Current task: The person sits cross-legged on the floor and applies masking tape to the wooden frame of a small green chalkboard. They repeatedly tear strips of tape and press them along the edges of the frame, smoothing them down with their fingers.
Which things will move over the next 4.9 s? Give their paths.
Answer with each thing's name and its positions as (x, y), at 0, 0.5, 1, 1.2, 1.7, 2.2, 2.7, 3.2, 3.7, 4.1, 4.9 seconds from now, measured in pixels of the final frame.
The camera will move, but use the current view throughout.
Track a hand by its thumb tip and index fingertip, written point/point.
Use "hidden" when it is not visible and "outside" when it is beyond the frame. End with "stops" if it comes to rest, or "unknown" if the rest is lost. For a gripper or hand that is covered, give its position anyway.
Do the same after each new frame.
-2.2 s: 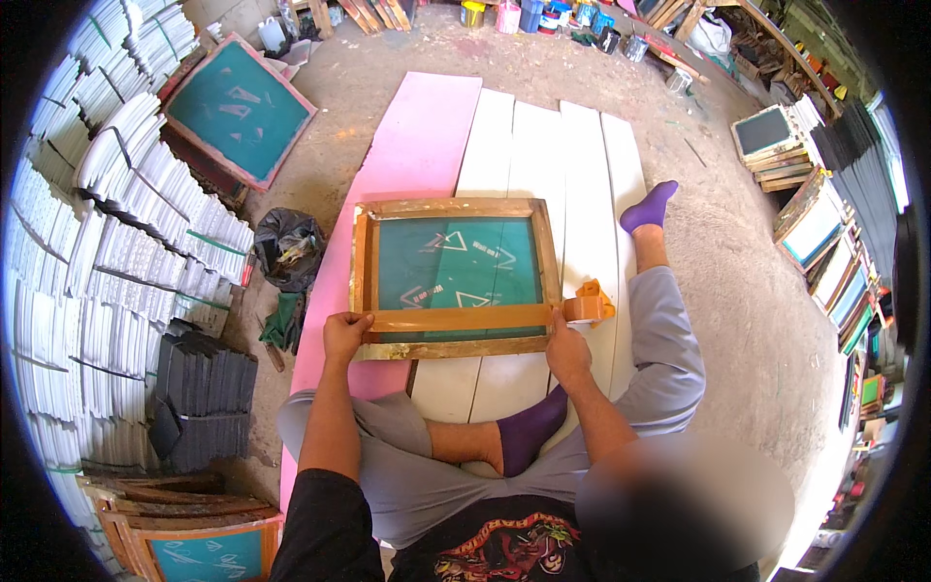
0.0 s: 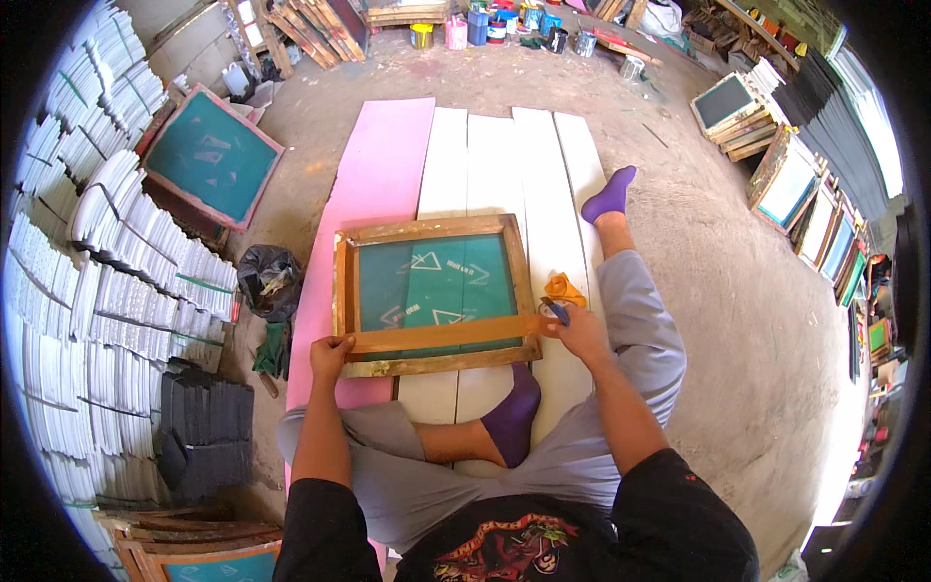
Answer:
brown tape roll: (554, 310) (572, 244) (570, 233) stops
blue utility knife: (557, 310) (578, 252) (561, 268) (572, 269) stops
left hand: (353, 335)/(346, 339) (348, 344)/(345, 349) (341, 335)/(340, 336) (335, 334)/(334, 333) (329, 330)/(329, 330) (340, 337)/(340, 339) (339, 336)/(340, 337) (340, 339)/(340, 339) (340, 341)/(341, 343) stops
right hand: (550, 323)/(561, 300) (570, 265)/(580, 258) (555, 279)/(562, 264) (511, 323)/(514, 308) (533, 318)/(537, 314) (535, 317)/(541, 313) (527, 336)/(530, 326) (530, 350)/(530, 343) (534, 341)/(535, 339) (539, 339)/(541, 338) (537, 327)/(538, 317)

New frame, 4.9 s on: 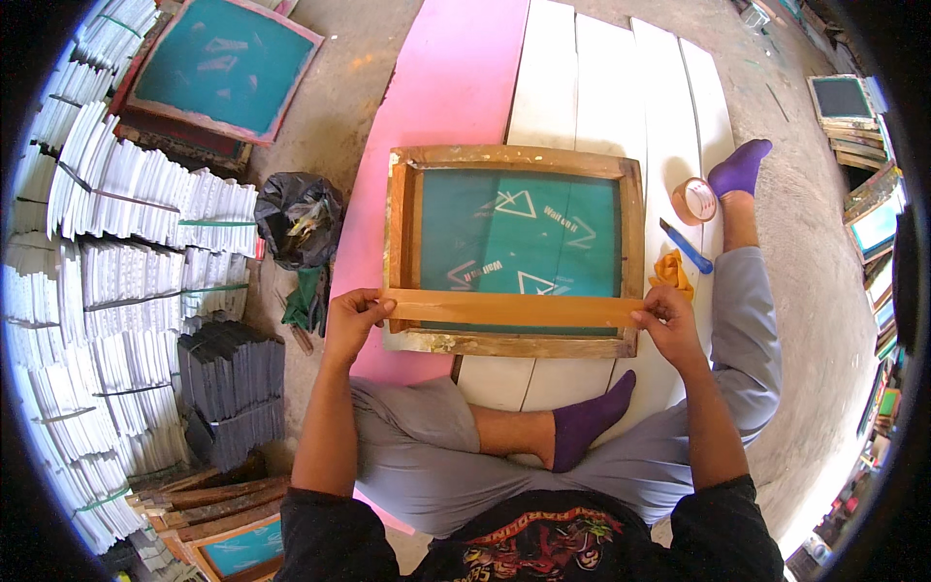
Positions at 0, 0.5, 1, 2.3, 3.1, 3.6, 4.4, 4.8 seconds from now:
long strip of brown tape: (514, 308) (515, 314) (516, 315) (513, 327) stops
left hand: (392, 303)/(386, 291) (401, 312)/(390, 309) (399, 315)/(399, 309) (397, 328)/(402, 325) (394, 334)/(403, 332) stops
right hand: (636, 314)/(641, 303) (632, 325)/(633, 318) (635, 319)/(635, 313) (626, 332)/(622, 325) (627, 343)/(620, 333) stops

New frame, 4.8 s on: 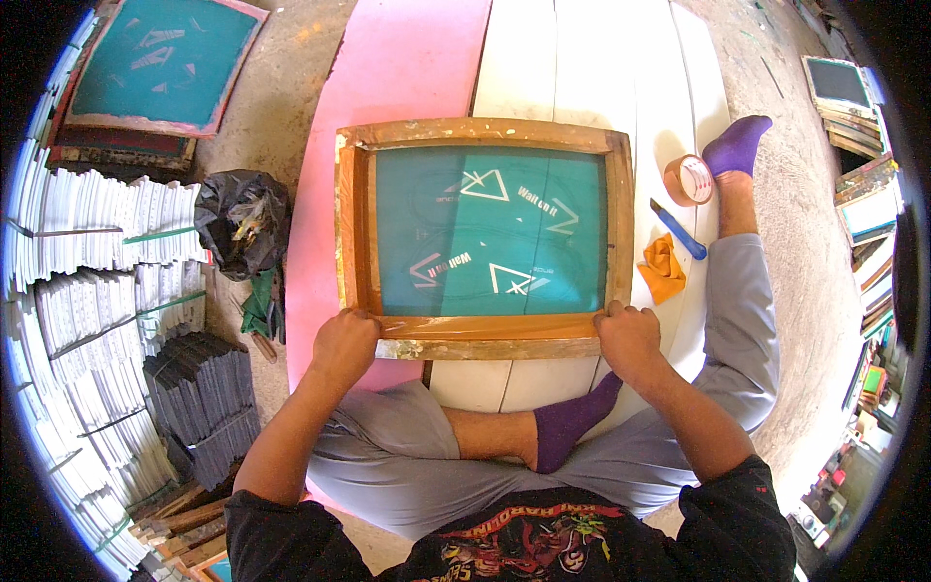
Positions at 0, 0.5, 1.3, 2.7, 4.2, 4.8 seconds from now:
left hand: (361, 337)/(365, 337) (363, 336)/(364, 337) (369, 334)/(367, 335) (395, 325)/(381, 311) (489, 352)/(490, 319) (416, 349)/(408, 315)
right hand: (610, 330)/(606, 324) (608, 329)/(607, 326) (602, 330)/(605, 331) (612, 315)/(606, 303) (585, 350)/(578, 314) (580, 351)/(584, 311)

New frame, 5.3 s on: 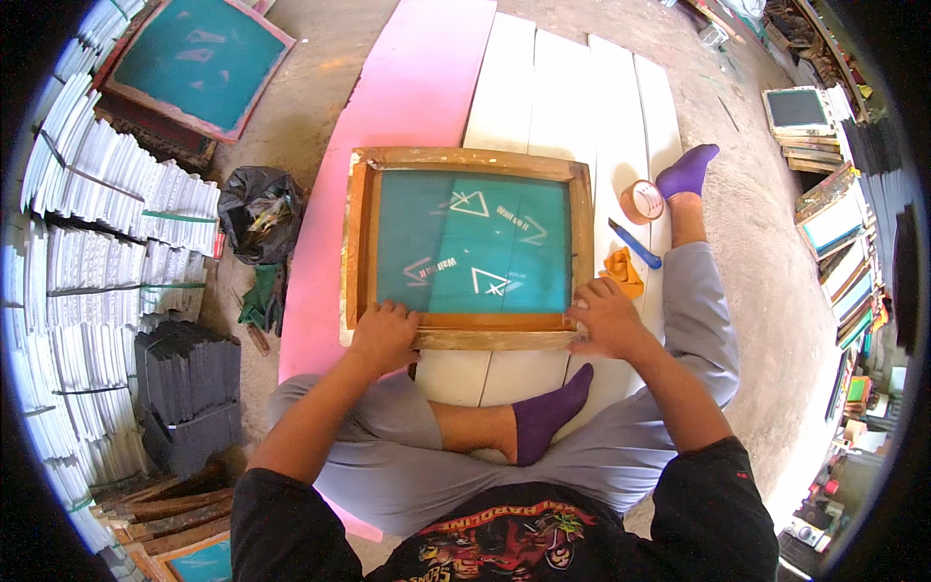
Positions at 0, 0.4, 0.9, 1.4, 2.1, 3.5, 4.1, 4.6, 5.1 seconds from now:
left hand: (414, 357)/(407, 323) (436, 356)/(437, 325) (400, 352)/(398, 321) (352, 307)/(342, 302) (362, 306)/(353, 317) (360, 306)/(350, 317) (377, 306)/(359, 290) (440, 360)/(439, 328) (445, 359)/(447, 330)
right hand: (572, 349)/(573, 316) (558, 355)/(566, 317) (563, 350)/(568, 333) (483, 363)/(493, 323) (380, 352)/(387, 316) (376, 361)/(378, 326) (493, 362)/(503, 329) (559, 357)/(566, 321) (572, 357)/(575, 333)

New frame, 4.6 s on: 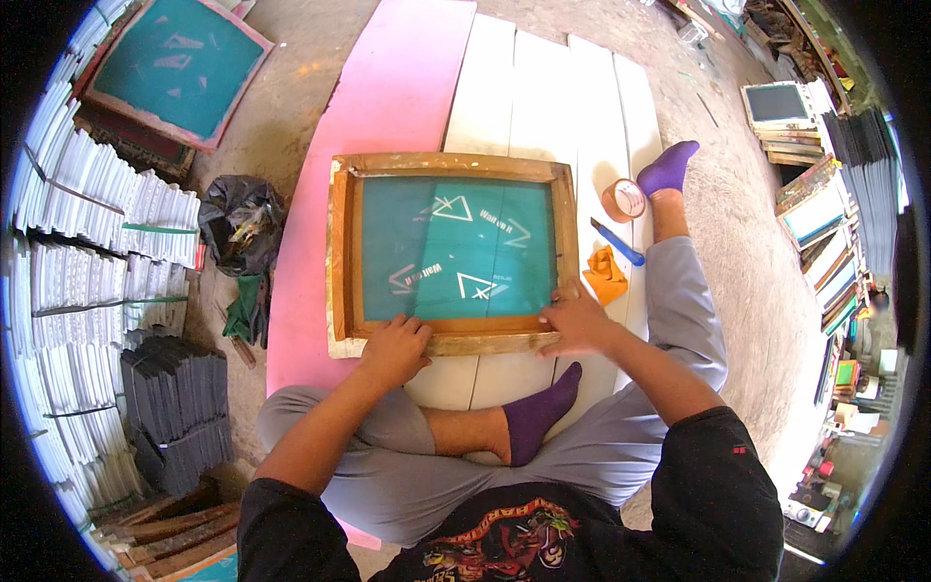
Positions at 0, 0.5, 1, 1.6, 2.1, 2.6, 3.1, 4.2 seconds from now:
left hand: (426, 365)/(424, 333) (431, 364)/(433, 334) (508, 359)/(515, 336) (507, 357)/(514, 337) (395, 368)/(389, 342) (344, 315)/(329, 309) (348, 315)/(332, 313) (411, 361)/(398, 334)
right hand: (545, 357)/(551, 321) (558, 356)/(561, 333) (545, 355)/(551, 341) (539, 363)/(540, 340) (528, 362)/(534, 338) (428, 371)/(436, 346) (359, 372)/(364, 346) (550, 312)/(556, 303)

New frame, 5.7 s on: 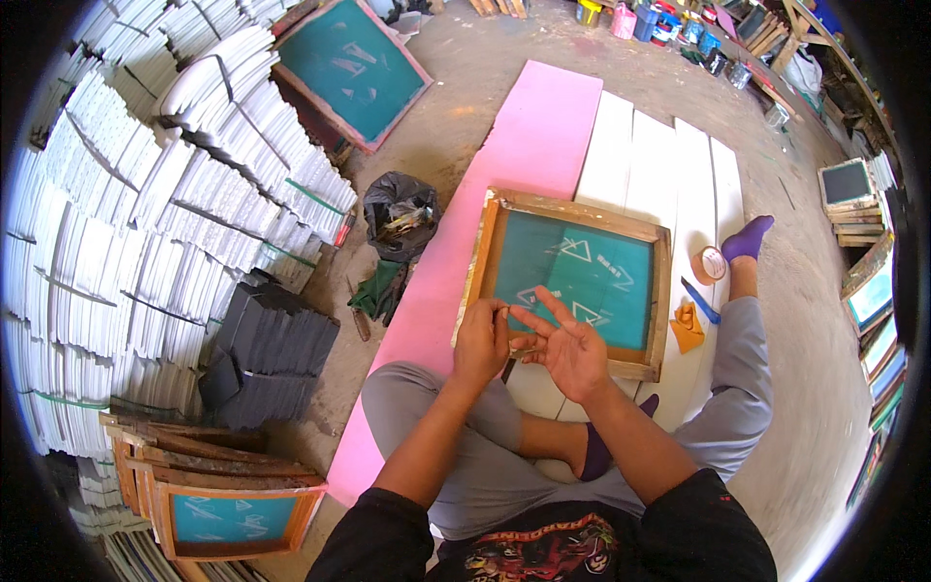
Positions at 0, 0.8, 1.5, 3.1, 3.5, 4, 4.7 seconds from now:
brown tape roll: (708, 265) (708, 265) (708, 265) (693, 276) (675, 308) (671, 349) (688, 343)
left hand: (503, 310)/(501, 305) (396, 223)/(394, 224) (519, 372)/(522, 340) (570, 331)/(559, 307) (684, 331)/(689, 274) (673, 344)/(663, 312) (694, 311)/(685, 304)
right hand: (570, 318)/(539, 290) (526, 307)/(505, 293) (566, 377)/(581, 355) (703, 270)/(705, 271) (690, 295)/(690, 291) (692, 333)/(689, 327) (706, 312)/(725, 283)

